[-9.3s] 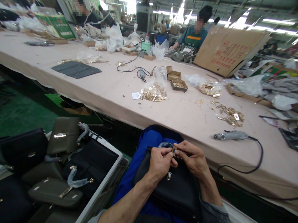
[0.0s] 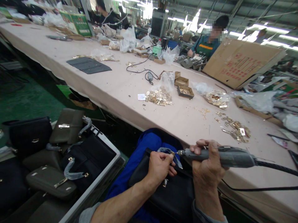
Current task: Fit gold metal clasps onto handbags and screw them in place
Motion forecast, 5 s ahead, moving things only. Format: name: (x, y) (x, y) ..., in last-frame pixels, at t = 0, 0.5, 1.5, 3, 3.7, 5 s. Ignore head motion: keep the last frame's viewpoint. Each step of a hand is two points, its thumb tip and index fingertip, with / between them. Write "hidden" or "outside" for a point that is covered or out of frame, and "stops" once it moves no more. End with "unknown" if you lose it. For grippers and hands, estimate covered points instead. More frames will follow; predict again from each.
gray corded electric screwdriver: (219, 156) (220, 159) (222, 162) stops
left hand: (174, 154)/(175, 163) (173, 154)/(175, 164) (172, 155)/(174, 166) (172, 155)/(174, 166) (173, 156)/(174, 167) (174, 158)/(176, 169)
right hand: (212, 142)/(209, 145) (213, 144)/(209, 147) (216, 147)/(209, 149) (218, 147)/(213, 150) (216, 146)/(211, 148) (207, 144)/(207, 149)

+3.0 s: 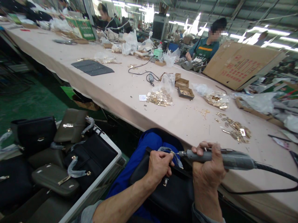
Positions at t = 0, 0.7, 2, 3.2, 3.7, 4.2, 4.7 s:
gray corded electric screwdriver: (220, 159) (219, 157) (218, 157) (219, 176) (228, 177) (237, 179) (256, 172)
black leather handbag: (164, 185) (165, 185) (165, 186) (164, 186) (161, 180) (158, 173) (163, 168)
gold metal clasp: (172, 153) (173, 153) (173, 155) (173, 156) (173, 159) (174, 157) (174, 155)
left hand: (173, 153)/(174, 164) (173, 154)/(174, 165) (174, 156)/(176, 167) (174, 157)/(175, 167) (174, 162)/(175, 171) (174, 158)/(175, 168) (171, 160)/(172, 148)
right hand: (216, 145)/(211, 147) (214, 143)/(209, 146) (205, 141)/(205, 146) (199, 154)/(195, 155) unknown

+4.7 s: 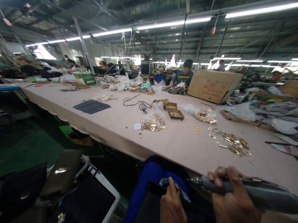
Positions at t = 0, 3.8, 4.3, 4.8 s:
gray corded electric screwdriver: (244, 191) (204, 131) (204, 131) (214, 127)
right hand: (230, 171)/(232, 178) (202, 123)/(204, 127) (203, 122)/(204, 127) (210, 120)/(212, 121)

